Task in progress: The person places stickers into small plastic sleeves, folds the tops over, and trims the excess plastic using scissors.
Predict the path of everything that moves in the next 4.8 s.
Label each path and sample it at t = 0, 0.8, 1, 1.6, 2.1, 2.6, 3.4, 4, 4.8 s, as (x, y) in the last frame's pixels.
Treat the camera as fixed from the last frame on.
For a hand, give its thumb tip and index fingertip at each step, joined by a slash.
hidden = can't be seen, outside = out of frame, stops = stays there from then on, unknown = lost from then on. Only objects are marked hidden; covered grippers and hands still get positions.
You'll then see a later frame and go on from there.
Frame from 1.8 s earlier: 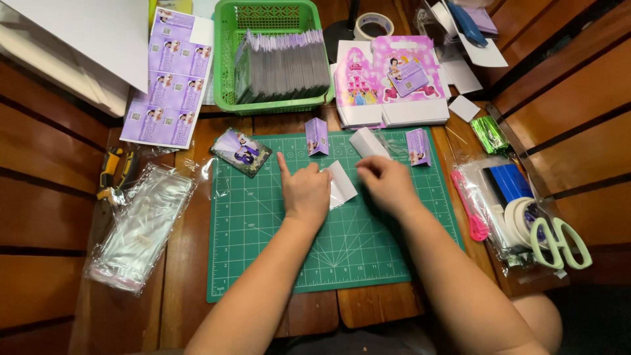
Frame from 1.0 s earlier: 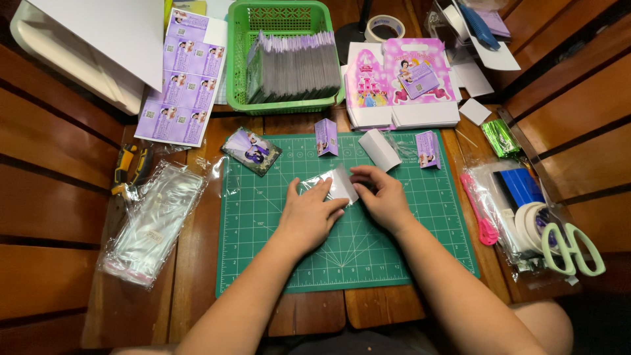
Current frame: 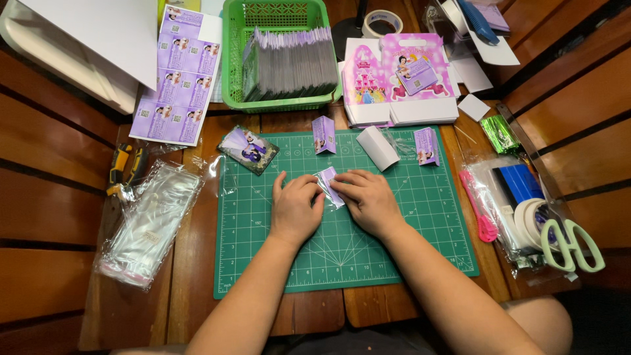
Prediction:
clear plastic sleeve: (323, 192) (328, 192) (321, 208) (317, 202) (315, 205) (317, 205) (315, 202) (334, 176) (331, 220)
purple folded sticker label: (331, 186) (335, 186) (334, 186) (333, 188) (335, 193) (335, 192) (333, 183) (332, 194) (334, 238)
left hand: (323, 197)/(320, 195) (334, 191)/(325, 184) (345, 189)/(321, 175) (333, 160)/(316, 168) (335, 174)/(317, 167) (336, 174)/(319, 167) (323, 184)/(319, 170) (323, 156)/(345, 157) (331, 161)/(333, 151)
right hand: (340, 193)/(331, 187) (345, 217)/(338, 205) (345, 217)/(339, 206) (346, 197)/(344, 199) (352, 199)/(334, 189) (358, 204)/(342, 201) (336, 199)/(342, 171) (347, 195)/(342, 195) (272, 164)/(267, 148)

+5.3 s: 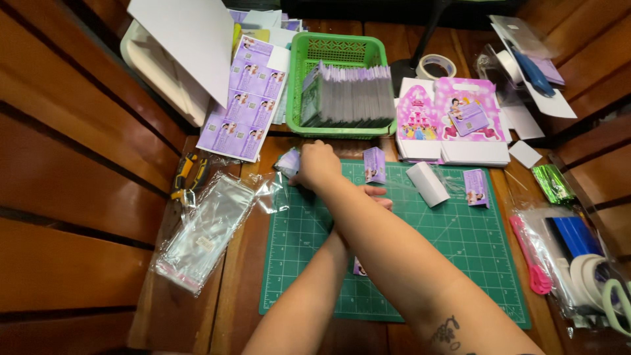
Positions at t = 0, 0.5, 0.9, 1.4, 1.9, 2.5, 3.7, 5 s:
clear plastic sleeve: (369, 251) (366, 253) (374, 246) (374, 244) (376, 243) (375, 241) (380, 235) (388, 223)
purple folded sticker label: (360, 267) (368, 270) (373, 272) (371, 273) (372, 273) (372, 271) (376, 271) (383, 262)
photo card with black back: (292, 165) (293, 171) (329, 162) (435, 163) (458, 155) (405, 169) (384, 214) (388, 216)
left hand: (369, 194)/(364, 184) (372, 204)/(364, 194) (389, 206)/(374, 198) (387, 207)/(379, 195) (387, 207)/(379, 195) (386, 204)/(378, 193) (390, 202)/(381, 194) (394, 204)/(388, 205)
right hand: (291, 182)/(307, 157) (289, 165)/(296, 156) (338, 152)/(342, 135) (456, 164)/(479, 155) (475, 161)/(507, 156) (423, 174)/(439, 154) (391, 203)/(393, 183) (393, 193)/(394, 185)

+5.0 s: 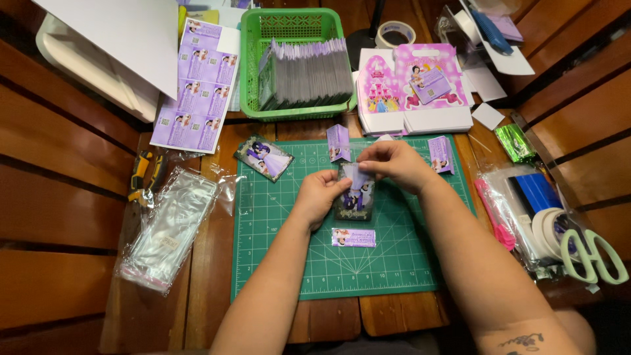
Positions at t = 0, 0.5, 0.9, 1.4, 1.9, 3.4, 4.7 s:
clear plastic sleeve: (355, 199) (354, 200) (355, 200) (355, 201) (355, 200) (354, 199) (355, 242)
purple folded sticker label: (353, 238) (352, 238) (354, 238) (354, 237) (355, 235) (352, 239) (338, 278)
photo card with black back: (355, 192) (355, 197) (355, 197) (355, 199) (355, 198) (354, 200) (357, 238)
left hand: (357, 180)/(353, 181) (358, 179)/(352, 180) (356, 178)/(352, 177) (357, 177)/(351, 178) (353, 176)/(348, 176) (345, 170)/(348, 171) (376, 217)/(381, 203)
right hand: (357, 168)/(359, 160) (356, 173)/(356, 166) (357, 175)/(356, 167) (357, 174)/(355, 166) (357, 177)/(356, 167) (362, 174)/(361, 162) (377, 207)/(377, 199)

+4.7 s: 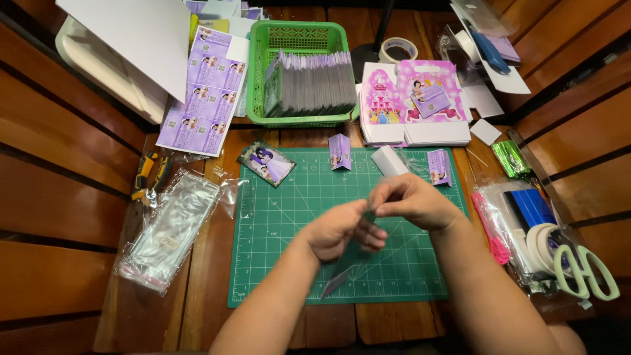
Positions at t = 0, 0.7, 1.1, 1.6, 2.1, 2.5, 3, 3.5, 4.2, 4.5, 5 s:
clear plastic sleeve: (353, 248) (350, 218) (348, 221) (347, 224) (345, 227) (346, 227) (345, 227) (345, 227) (345, 226) (345, 226) (346, 214)
purple folded sticker label: (335, 283) (350, 260) (349, 262) (345, 267) (341, 270) (342, 269) (341, 269) (341, 270) (342, 270) (342, 270) (349, 258)
photo card with black back: (355, 245) (350, 222) (348, 224) (347, 228) (346, 231) (346, 232) (345, 232) (345, 231) (345, 231) (345, 231) (346, 218)
left hand: (374, 224)/(380, 211) (350, 200)/(348, 170) (348, 201)/(345, 172) (352, 205)/(350, 173) (350, 211)/(351, 177) (348, 208)/(347, 179) (352, 210)/(351, 178) (350, 209)/(350, 178) (347, 209)/(348, 176) (348, 209)/(347, 176) (340, 196)/(335, 164)
right hand: (376, 215)/(375, 207) (364, 198)/(364, 176) (351, 176)/(349, 168) (351, 172)/(355, 175) (367, 156)/(368, 158) (348, 184)/(349, 180) (348, 174)/(354, 175) (350, 179)/(352, 177) (394, 144)/(396, 144) (401, 153)/(401, 157) (418, 143)/(416, 137)

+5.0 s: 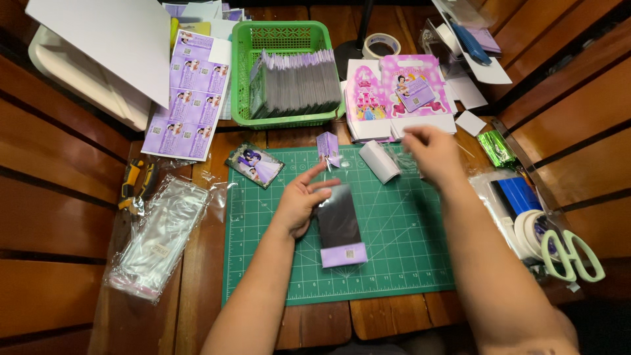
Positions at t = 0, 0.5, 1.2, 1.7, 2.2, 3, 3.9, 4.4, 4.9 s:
clear plastic sleeve: (338, 212) (339, 202) (332, 193) (330, 193) (336, 195) (335, 199) (344, 194) (346, 190) (352, 190)
purple folded sticker label: (343, 255) (350, 242) (355, 223) (350, 225) (346, 232) (342, 238) (345, 232) (347, 227) (355, 230)
photo card with black back: (338, 216) (339, 203) (332, 193) (330, 191) (336, 195) (335, 199) (344, 193) (346, 189) (352, 189)
left hand: (330, 194)/(325, 163) (329, 182)/(317, 150) (319, 177)/(314, 166) (310, 174)/(311, 169) (314, 173)/(317, 162) (313, 177)/(320, 169) (343, 228)/(342, 206) (344, 224)/(342, 203) (350, 226)/(349, 199)
right hand: (405, 138)/(403, 132) (346, 226)/(343, 215) (344, 226)/(351, 190) (338, 228)/(342, 203) (354, 202)/(351, 196) (352, 214)/(352, 207) (357, 172)/(357, 163) (358, 166)/(357, 155) (361, 165)/(361, 154)

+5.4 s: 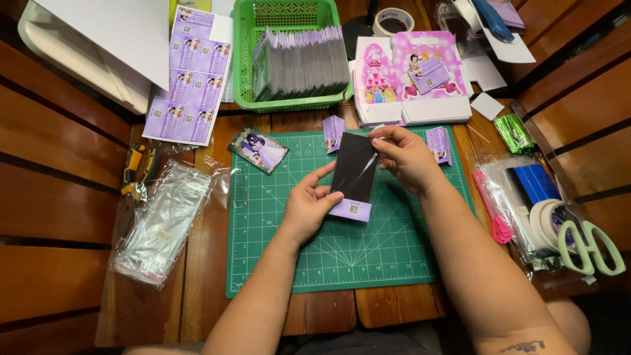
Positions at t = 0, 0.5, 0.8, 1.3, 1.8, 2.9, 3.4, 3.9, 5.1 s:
clear plastic sleeve: (355, 170) (353, 181) (348, 190) (349, 194) (349, 194) (349, 190) (334, 165) (334, 166) (337, 171)
purple folded sticker label: (350, 209) (352, 219) (349, 226) (350, 229) (353, 231) (357, 225) (365, 193) (368, 179) (367, 193)
photo card with black back: (355, 168) (353, 178) (348, 187) (349, 191) (348, 193) (348, 187) (334, 165) (334, 166) (337, 171)
left hand: (342, 196)/(334, 164) (338, 176)/(334, 160) (333, 161)/(336, 153) (333, 157)/(334, 152) (329, 149)/(330, 149) (328, 158)/(332, 156) (304, 155)/(305, 152) (301, 159)/(301, 160) (307, 161)/(302, 153)
right hand: (372, 141)/(372, 134) (367, 148)/(366, 142) (357, 159)/(357, 152) (356, 163)/(356, 154) (355, 157)/(353, 156) (358, 164)/(356, 150) (362, 185)/(371, 166) (347, 188)/(358, 173) (368, 185)/(372, 168)

